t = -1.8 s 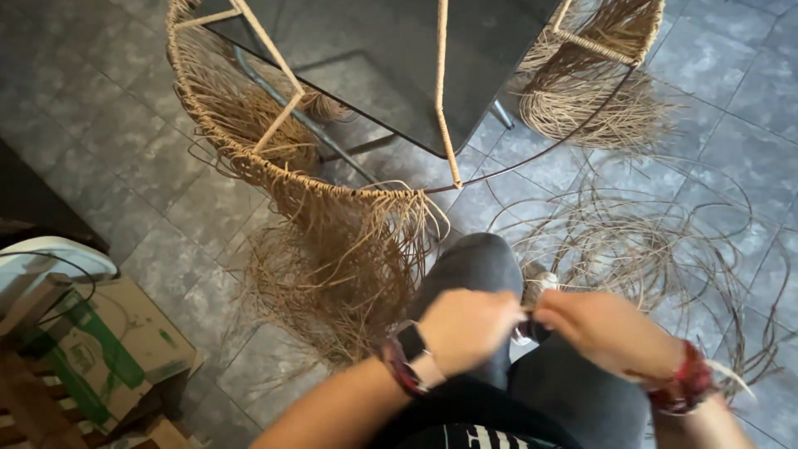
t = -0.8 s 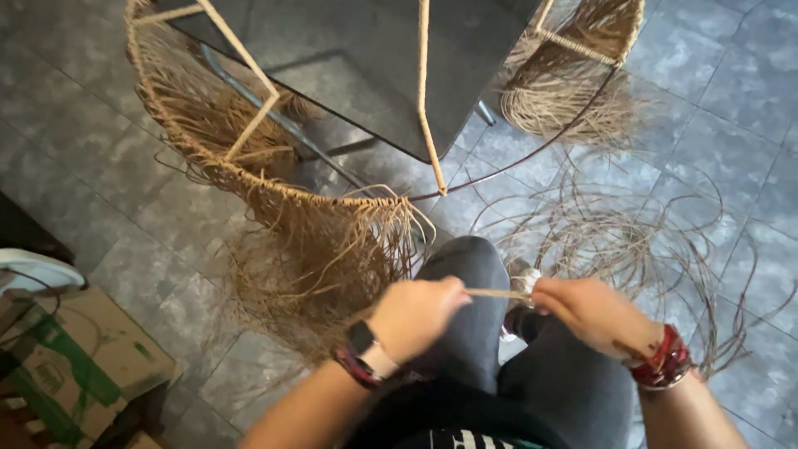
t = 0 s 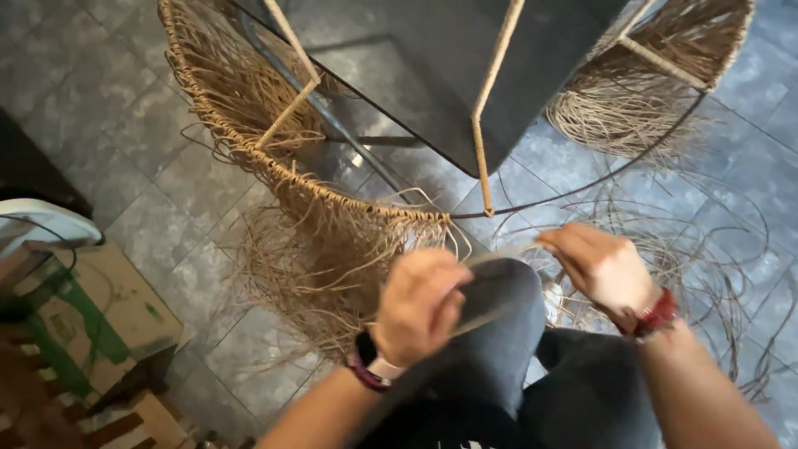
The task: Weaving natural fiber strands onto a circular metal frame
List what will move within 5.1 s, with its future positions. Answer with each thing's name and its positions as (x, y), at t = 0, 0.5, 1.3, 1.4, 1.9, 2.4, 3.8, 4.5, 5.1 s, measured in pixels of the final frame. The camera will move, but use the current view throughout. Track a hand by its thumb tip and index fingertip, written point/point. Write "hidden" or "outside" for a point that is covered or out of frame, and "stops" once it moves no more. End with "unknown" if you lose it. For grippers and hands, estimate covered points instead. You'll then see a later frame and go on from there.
tan fiber strand: (505, 252) (468, 229) (491, 225) (489, 221) (481, 238) (478, 238) (467, 248) (466, 252) (457, 250)
left hand: (462, 296)/(469, 273) (481, 252)/(456, 210) (486, 216)/(479, 212) (491, 218)/(478, 213) (496, 263)/(489, 262) (492, 271)/(493, 273) (477, 281)/(472, 309) (481, 312)/(467, 324) (459, 278)/(450, 263)
right hand: (547, 249)/(540, 243) (475, 204)/(472, 208) (502, 234)/(504, 218) (502, 237)/(497, 227) (496, 245)/(488, 247) (489, 249)/(490, 247) (476, 248)/(473, 253) (473, 251)/(471, 260) (472, 255)/(466, 263)

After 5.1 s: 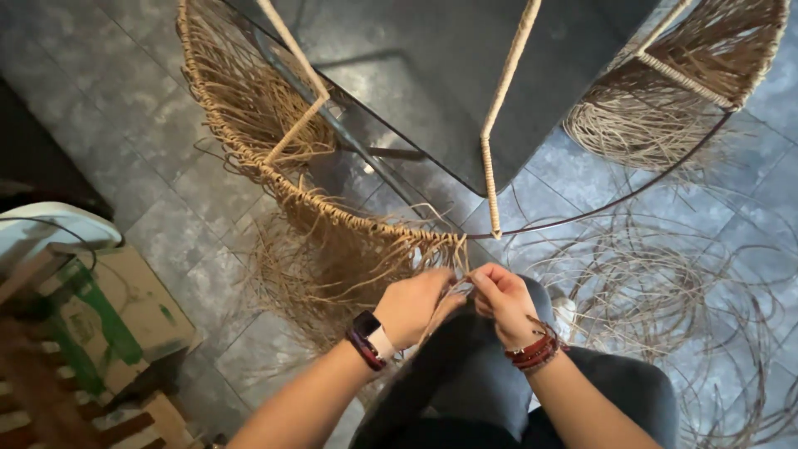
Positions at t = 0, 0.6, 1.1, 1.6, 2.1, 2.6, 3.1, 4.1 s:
tan fiber strand: (461, 268) (462, 237) (466, 235) (471, 266) (463, 254) hidden hidden hidden
left hand: (463, 298)/(454, 281) (444, 189)/(441, 192) (447, 166)/(440, 186) (471, 292)/(483, 307) (444, 301)/(470, 270) (624, 336)/(637, 342) (697, 305)/(703, 307) (734, 339)/(728, 346)
right hand: (477, 273)/(471, 281) (480, 278)/(476, 278) (486, 288)/(484, 297) (478, 328)/(478, 322) (461, 236)/(457, 231) (597, 320)/(601, 299) (672, 343)/(666, 337) (738, 405)/(712, 415)

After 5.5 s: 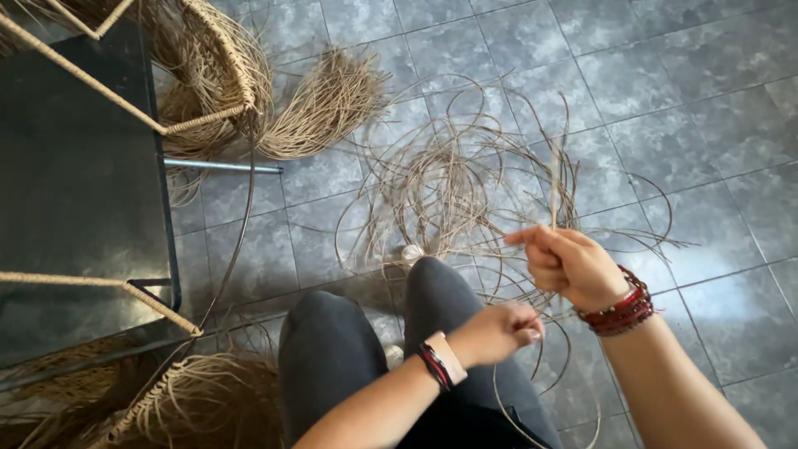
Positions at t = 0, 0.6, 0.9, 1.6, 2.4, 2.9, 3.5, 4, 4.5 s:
tan fiber strand: (552, 222) (548, 233) (509, 308) (508, 295) (455, 283) (422, 307) (399, 309) (348, 343) (293, 384)
left hand: (536, 337)/(535, 341) (533, 333)/(548, 341) (502, 264)/(509, 272) (510, 310)/(520, 336) (460, 316)/(460, 336) (380, 269)/(412, 263) (412, 351)/(379, 378) (264, 401)/(256, 417) outside
right hand: (538, 227)/(507, 244) (532, 245)/(513, 271) (572, 290)/(535, 301) (511, 236)/(475, 246) (431, 234)/(423, 260) (433, 328)/(433, 355) (430, 309)/(433, 327) (446, 297)/(463, 309) (379, 329)/(395, 327)

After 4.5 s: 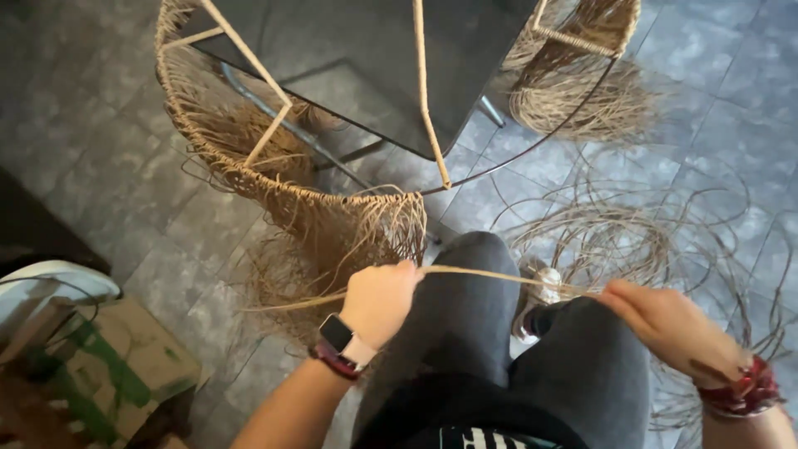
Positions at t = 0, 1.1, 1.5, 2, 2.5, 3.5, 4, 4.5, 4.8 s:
tan fiber strand: (499, 276) (517, 266) (492, 259) (458, 210) (440, 209) (460, 197) (450, 201) (444, 218) (445, 221)
left hand: (423, 276)/(405, 285) (514, 292)/(508, 239) (447, 261)/(439, 263) (406, 237)/(395, 205) (442, 220)/(430, 195) (448, 184)/(441, 184) (459, 226)/(449, 203) (458, 247)/(460, 250) (465, 280)/(461, 298)
right hand: (603, 299)/(607, 311) (541, 275)/(541, 282) (546, 269)/(554, 277) (504, 200)/(500, 200) (430, 170)/(430, 172) (470, 209)/(472, 191) (459, 215)/(454, 223) (451, 223)/(451, 218) (451, 220)/(451, 219)

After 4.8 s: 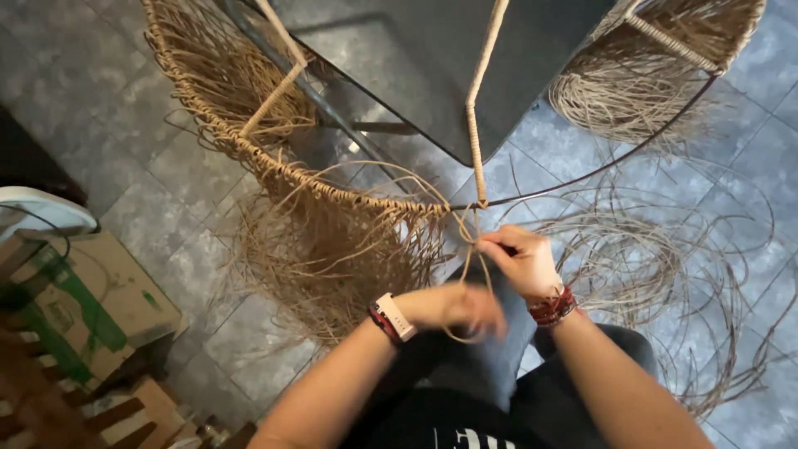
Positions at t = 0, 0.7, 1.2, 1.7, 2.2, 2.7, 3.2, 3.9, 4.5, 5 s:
tan fiber strand: (470, 243) (463, 245) (457, 243) (456, 237) (458, 241) (462, 220) (457, 208) (456, 244) hidden hidden
left hand: (484, 319)/(474, 335) (473, 329)/(457, 352) (469, 292)/(464, 319) (461, 259)/(466, 277) (442, 313)/(427, 305) (456, 203)/(454, 203) (442, 145)/(442, 162) (451, 267)/(467, 268) (410, 287)/(432, 271) (698, 337)/(715, 341)
right hand: (476, 242)/(476, 241) (464, 242)/(460, 244) (461, 247)/(457, 246) (462, 245)/(456, 242) (460, 243)/(454, 238) (477, 236)/(476, 228) (476, 257)/(470, 252) (456, 293)/(452, 290) (539, 308)/(542, 289) (679, 354)/(682, 342)

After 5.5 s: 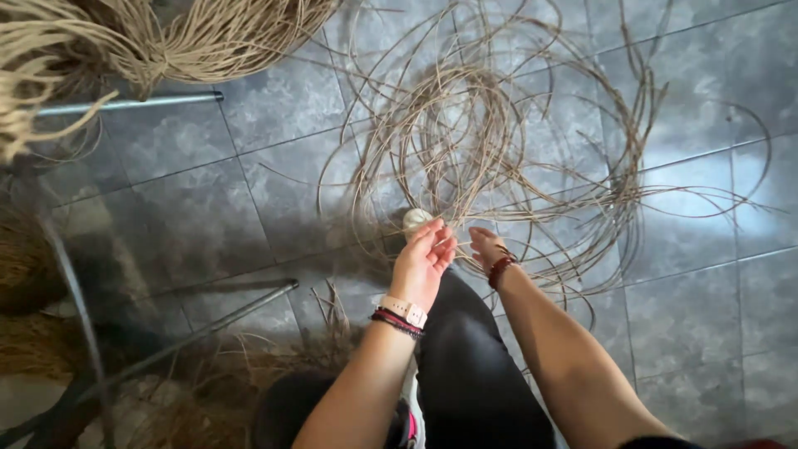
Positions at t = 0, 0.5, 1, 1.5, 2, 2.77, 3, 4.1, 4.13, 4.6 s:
tan fiber strand: hidden (444, 220) (491, 219) (553, 363) outside outside outside (640, 436) (643, 427) outside
left hand: (434, 231)/(440, 222) (421, 250)/(430, 242) (457, 259)/(479, 278) (562, 370)/(576, 406) (542, 421)/(562, 443) outside outside outside outside outside
right hand: (471, 229)/(472, 227) (432, 227)/(437, 225) (507, 229)/(503, 217) (636, 402)/(566, 400) outside outside outside outside/(590, 426) outside/(596, 434) outside

